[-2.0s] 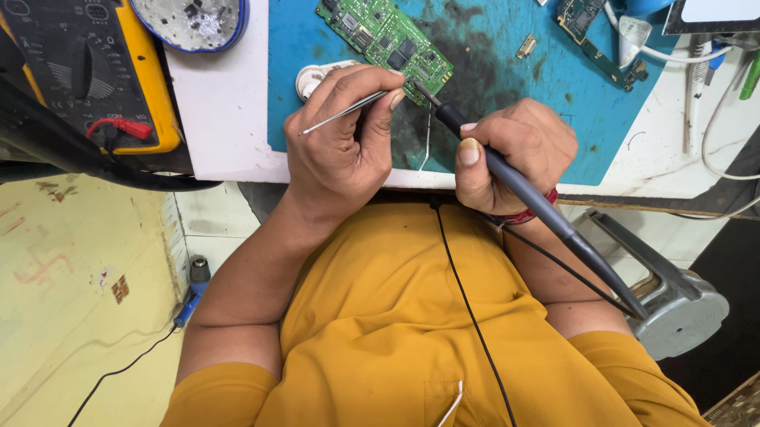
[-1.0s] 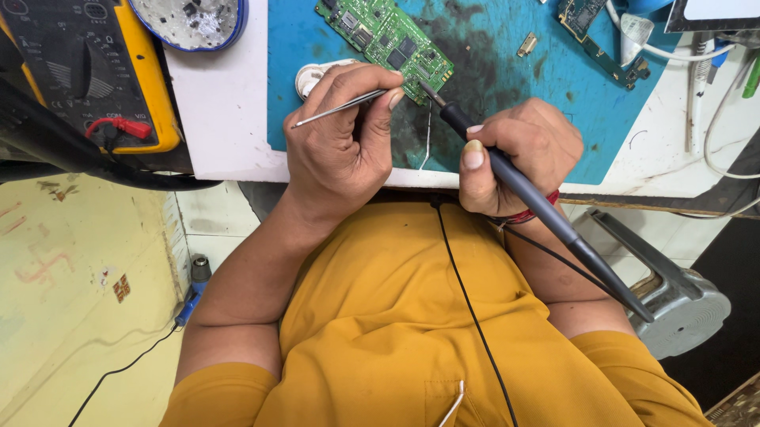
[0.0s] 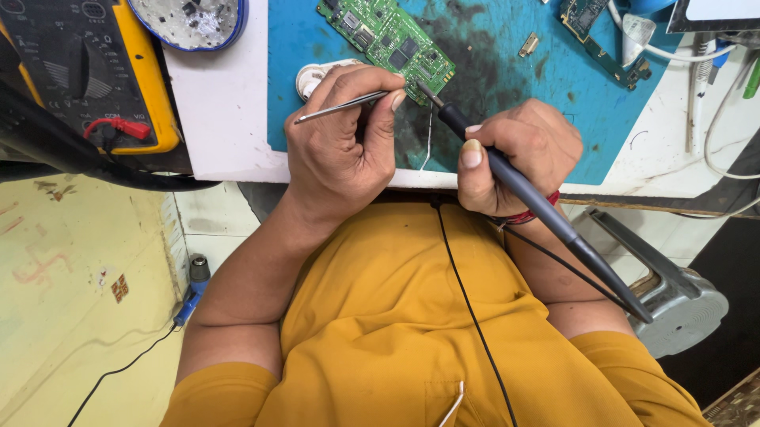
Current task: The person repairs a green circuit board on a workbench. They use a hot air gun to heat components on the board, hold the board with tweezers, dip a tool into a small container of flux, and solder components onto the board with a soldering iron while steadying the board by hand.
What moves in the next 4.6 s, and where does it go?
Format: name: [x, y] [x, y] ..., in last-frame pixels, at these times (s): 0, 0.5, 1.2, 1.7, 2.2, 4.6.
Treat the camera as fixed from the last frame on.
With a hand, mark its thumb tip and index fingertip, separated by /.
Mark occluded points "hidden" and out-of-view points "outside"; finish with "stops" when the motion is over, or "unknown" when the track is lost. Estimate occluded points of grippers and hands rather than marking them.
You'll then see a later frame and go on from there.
metal tweezers: [344, 106] [344, 106] [343, 106] [344, 105] [344, 105] [324, 234]
left hand: [396, 87]/[392, 82] [395, 90]/[392, 82] [395, 89]/[392, 82] [394, 88]/[390, 82] [394, 89]/[391, 81] [364, 236]/[365, 220]

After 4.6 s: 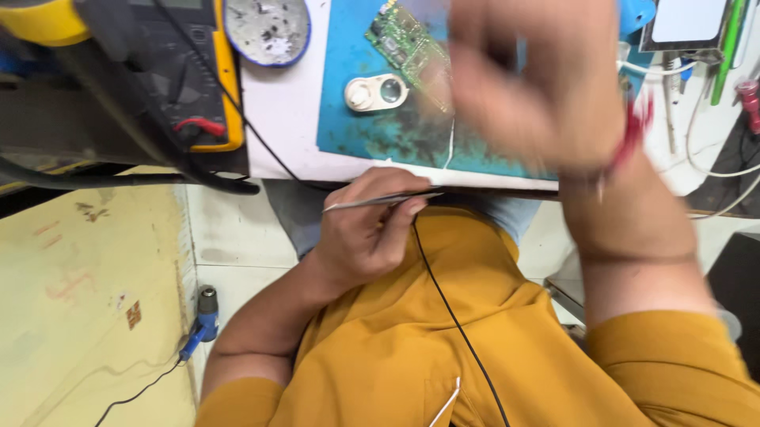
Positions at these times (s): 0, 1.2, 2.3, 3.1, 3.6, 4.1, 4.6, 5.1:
metal tweezers: [385, 199] [588, 88] [566, 87] [567, 89] [515, 100] [513, 100] [520, 93] [571, 79]
small white magnifier loupe: [376, 93] [434, 95] [448, 94] [448, 94] [449, 95] [448, 97] [449, 97] [472, 83]
left hand: [419, 201]/[421, 185] [448, 107]/[425, 71] [461, 105]/[444, 72] [461, 105]/[443, 71] [461, 107]/[443, 72] [463, 108]/[443, 74] [463, 108]/[443, 75] [477, 98]/[466, 61]

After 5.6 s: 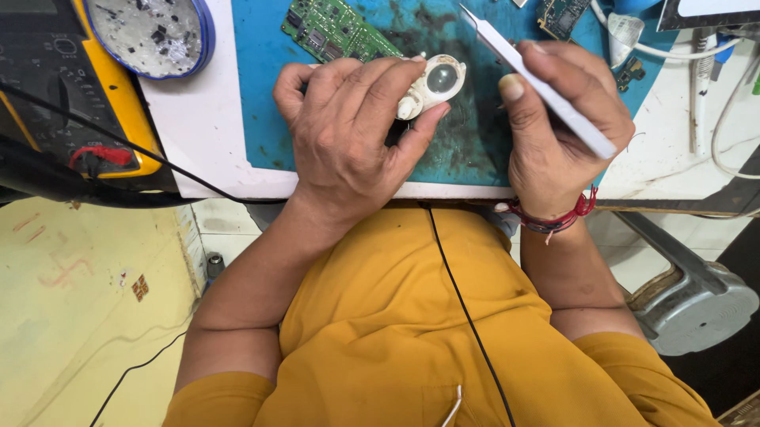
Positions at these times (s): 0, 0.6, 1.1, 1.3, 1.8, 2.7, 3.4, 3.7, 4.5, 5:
metal tweezers: [538, 83] [559, 89] [562, 89] [562, 88] [556, 86] [556, 85] [537, 110] [532, 111] [537, 137] [508, 141]
small white magnifier loupe: [432, 87] [435, 85] [437, 85] [437, 85] [408, 87] [353, 126] [352, 128] [352, 131] [347, 147] [346, 150]
left hand: [434, 109]/[416, 67] [438, 111]/[419, 65] [436, 115]/[418, 67] [440, 112]/[420, 61] [426, 112]/[387, 66] [370, 140]/[335, 108] [369, 143]/[335, 111] [365, 147]/[334, 113] [359, 159]/[327, 132] [358, 161]/[328, 134]
right hand: [510, 79]/[533, 60] [533, 69]/[542, 74] [531, 69]/[541, 74] [531, 69]/[540, 74] [531, 69]/[538, 73] [531, 68]/[536, 72] [509, 107]/[526, 87] [507, 109]/[520, 92] [506, 123]/[527, 112] [489, 132]/[505, 122]

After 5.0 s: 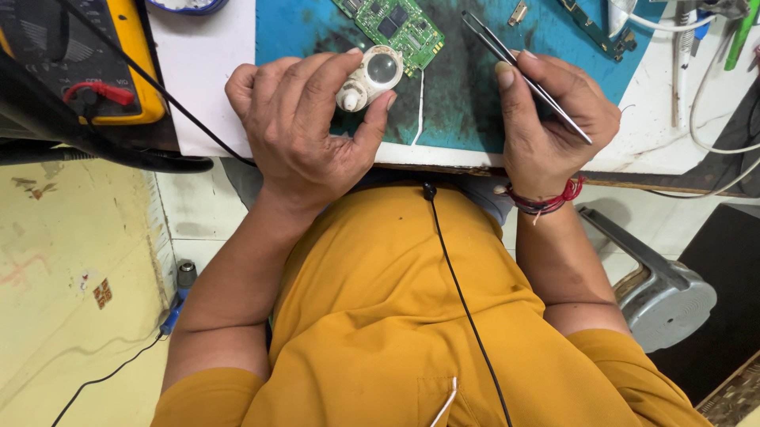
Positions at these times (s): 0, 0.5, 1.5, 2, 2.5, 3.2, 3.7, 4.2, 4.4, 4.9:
metal tweezers: [527, 78] [531, 74] [602, 5] outside hidden hidden [553, 6] [512, 89] [487, 96] [474, 97]
small white magnifier loupe: [372, 77] [371, 74] [394, 51] outside outside outside outside [297, 33] outside outside
left hand: [381, 94]/[356, 56] [380, 94]/[354, 57] [407, 90]/[371, 47] [520, 43]/outside [544, 22]/outside [545, 18]/outside [481, 43]/outside [304, 72]/[269, 30] [325, 64]/[290, 13] [368, 75]/[360, 38]
right hand: [508, 71]/[525, 58] [510, 65]/[527, 52] [620, 35]/[612, 53] [601, 26]/[583, 36] [593, 25]/[570, 21] [588, 26]/[567, 28] [600, 26]/[578, 33] [488, 80]/[504, 75] [467, 87]/[482, 77] [451, 89]/[464, 79]

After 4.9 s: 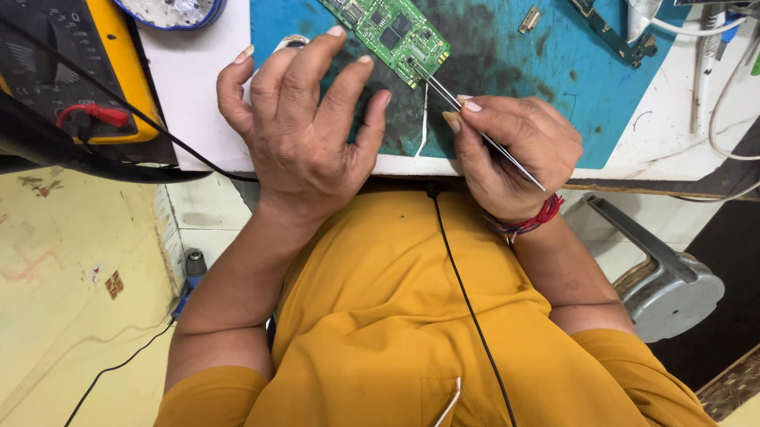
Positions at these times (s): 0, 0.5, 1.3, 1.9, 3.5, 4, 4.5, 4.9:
metal tweezers: [479, 126] [476, 128] [475, 124] [477, 125] [554, 106] [546, 97] stops
left hand: [370, 102]/[361, 66] [372, 101]/[362, 66] [376, 96]/[362, 61] [377, 101]/[367, 65] outside unknown
right hand: [456, 116]/[469, 109] [455, 116]/[467, 109] [455, 112]/[468, 105] [453, 112]/[467, 104] [541, 111]/[543, 89] [516, 101]/[528, 79] [513, 102]/[528, 78] [530, 104]/[532, 75]

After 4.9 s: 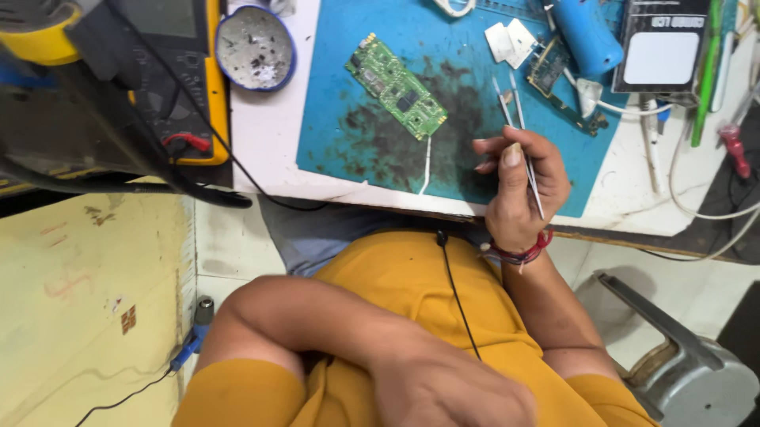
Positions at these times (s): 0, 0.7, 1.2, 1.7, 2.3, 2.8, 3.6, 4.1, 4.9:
metal tweezers: [522, 146] [389, 398] [553, 223] [513, 194] [487, 195] [481, 194] [483, 187] [491, 182] [491, 162]
round blue flux tin: [255, 49] [255, 49] [257, 61] [401, 155] [410, 160] [412, 160] [410, 160] [410, 159] [269, 67]
left hand: outside [290, 105]/[207, 25] [282, 90]/[217, 27] [423, 181]/[376, 121] [434, 187]/[385, 128] [433, 185]/[388, 127] [431, 184]/[386, 129] [432, 183]/[386, 128] [357, 126]/[327, 83]
right hand: [512, 153]/[512, 131] outside [540, 203]/[510, 188] [488, 194]/[502, 169] [459, 186]/[472, 175] [451, 186]/[465, 176] [455, 182]/[469, 172] [466, 182]/[479, 171] [458, 152]/[468, 142]

